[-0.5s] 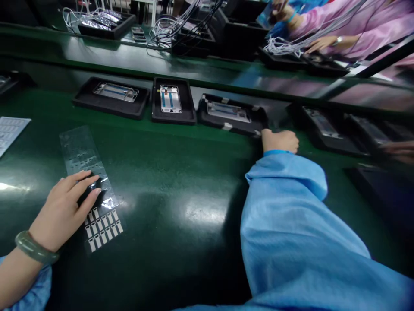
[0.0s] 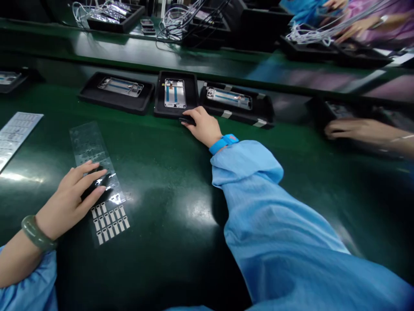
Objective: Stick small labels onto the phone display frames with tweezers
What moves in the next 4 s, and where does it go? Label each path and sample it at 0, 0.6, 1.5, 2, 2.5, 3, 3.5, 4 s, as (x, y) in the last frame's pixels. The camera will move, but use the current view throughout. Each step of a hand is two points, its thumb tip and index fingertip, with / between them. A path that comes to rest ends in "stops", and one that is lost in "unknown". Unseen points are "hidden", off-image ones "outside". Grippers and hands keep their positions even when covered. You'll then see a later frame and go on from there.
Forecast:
black tweezers: (186, 120) (186, 181) (130, 174) (132, 169) (140, 169) (202, 178) (195, 190) (201, 176)
black tray with phone display frame: (176, 94) (159, 143) (174, 234) stops
clear plastic label sheet: (98, 181) (98, 181) (108, 166) (107, 166) (107, 167) (99, 167) stops
small white label: hidden hidden hidden hidden (114, 194) (162, 188) (157, 195) (167, 183)
left hand: (102, 189)/(105, 172) (87, 182)/(93, 169) (118, 207)/(125, 182) (118, 205)/(127, 184) (117, 211)/(118, 173) (141, 212)/(150, 197) (152, 200)/(156, 202) (155, 211)/(158, 196)
right hand: (185, 123)/(185, 115) (185, 183)/(178, 178) (111, 184)/(123, 176) (113, 175)/(126, 174) (125, 168)/(139, 171) (182, 175)/(192, 179) (175, 187)/(186, 188) (183, 172)/(193, 175)

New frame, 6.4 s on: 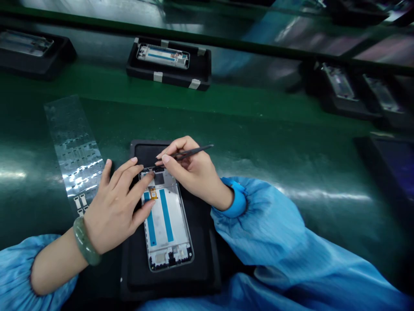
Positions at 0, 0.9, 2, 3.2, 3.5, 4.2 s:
black tweezers: (185, 155) (181, 160) (173, 159) (166, 167) (186, 153) (173, 169)
right hand: (164, 157)/(167, 156) (160, 163)/(161, 161) (156, 162)/(155, 161) (153, 166)/(151, 166) (163, 158)/(164, 158) (158, 167)/(157, 168)

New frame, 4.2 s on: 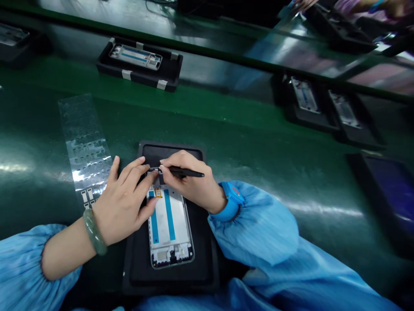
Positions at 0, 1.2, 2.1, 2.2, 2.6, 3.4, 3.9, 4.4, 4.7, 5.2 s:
black tweezers: (179, 171) (178, 161) (189, 144) (198, 136) (258, 100) (255, 130) (168, 252) (185, 156) (134, 157) (132, 161)
black tray with phone display frame: (171, 218) (171, 218) (170, 217) (170, 203) (202, 87) (150, 69) stops
black tray with phone display frame: (305, 100) (305, 100) (305, 100) (305, 100) (305, 100) (286, 115) (193, 185) (172, 221) stops
clear plastic label sheet: (85, 152) (85, 152) (85, 152) (85, 152) (85, 152) (88, 164) (99, 162) (100, 157) (113, 153) (114, 150)
left hand: (154, 196)/(157, 174) (154, 196)/(157, 174) (152, 194)/(159, 179) (146, 191)/(156, 174) (140, 195)/(151, 182) (106, 187)/(105, 154) (113, 194)/(111, 156) (113, 200)/(113, 163) (121, 192)/(127, 164) (118, 186)/(126, 170)
right hand: (164, 167)/(164, 168) (164, 160)/(165, 161) (185, 148)/(185, 142) (195, 139)/(196, 136) (254, 102)/(254, 109) (244, 135)/(248, 133) (168, 257)/(150, 246) (172, 134)/(161, 165) (111, 167)/(124, 158) (107, 169)/(113, 163)

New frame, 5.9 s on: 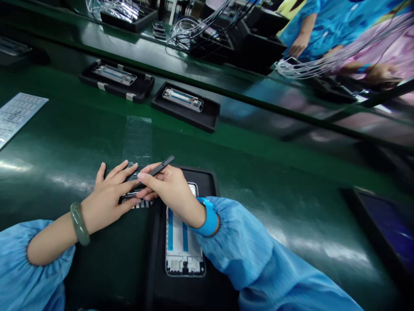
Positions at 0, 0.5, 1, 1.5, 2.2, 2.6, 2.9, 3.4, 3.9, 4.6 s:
black tweezers: (152, 174) (190, 169) (198, 193) (216, 179) (209, 180) (208, 180) (208, 180) (206, 177) (204, 187) (216, 177)
small white label: hidden (162, 176) (160, 203) (185, 183) (182, 188) stops
left hand: (136, 195)/(144, 180) (139, 197)/(140, 164) (157, 207)/(160, 211) (157, 212)/(168, 201) (167, 216)/(175, 200) (167, 215)/(175, 200) (166, 216)/(175, 200) (168, 210)/(175, 195) (169, 207)/(178, 192) (168, 206)/(179, 190)
right hand: (138, 174)/(141, 173) (184, 164)/(180, 164) (181, 194)/(182, 188) (200, 177)/(199, 176) (192, 178)/(192, 178) (192, 179)/(192, 179) (192, 179)/(192, 179) (189, 179)/(190, 176) (188, 188)/(187, 185) (198, 176)/(199, 173)

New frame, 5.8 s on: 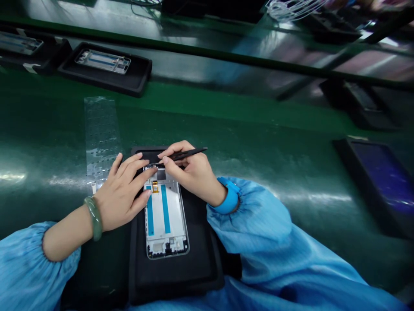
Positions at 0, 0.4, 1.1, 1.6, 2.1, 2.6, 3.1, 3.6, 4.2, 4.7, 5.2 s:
black tweezers: (181, 155) (176, 159) (178, 158) (184, 155) (180, 159) (177, 161) (178, 161) (170, 161) (180, 151) (170, 168) (180, 160)
right hand: (165, 159)/(163, 157) (163, 161)/(161, 160) (163, 160)/(162, 158) (164, 160)/(166, 157) (161, 163)/(161, 159) (160, 164)/(160, 160) (160, 165)/(159, 162) (154, 164)/(154, 162) (163, 156)/(164, 155) (158, 166)/(155, 167) (163, 162)/(163, 160)

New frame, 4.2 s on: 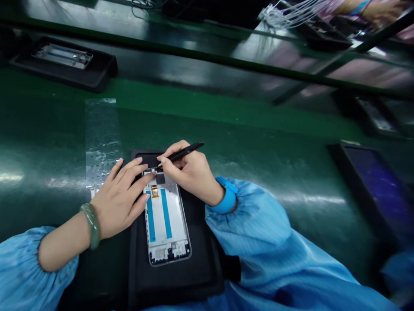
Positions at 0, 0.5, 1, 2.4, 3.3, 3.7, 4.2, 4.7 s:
black tweezers: (180, 155) (171, 171) (180, 163) (182, 153) (180, 171) (179, 173) (174, 168) (181, 158)
right hand: (163, 159)/(164, 158) (158, 169)/(156, 170) (163, 165)/(163, 163) (163, 159)/(167, 156) (162, 169)/(162, 169) (162, 171)/(161, 171) (159, 168)/(158, 171) (162, 162)/(163, 160)

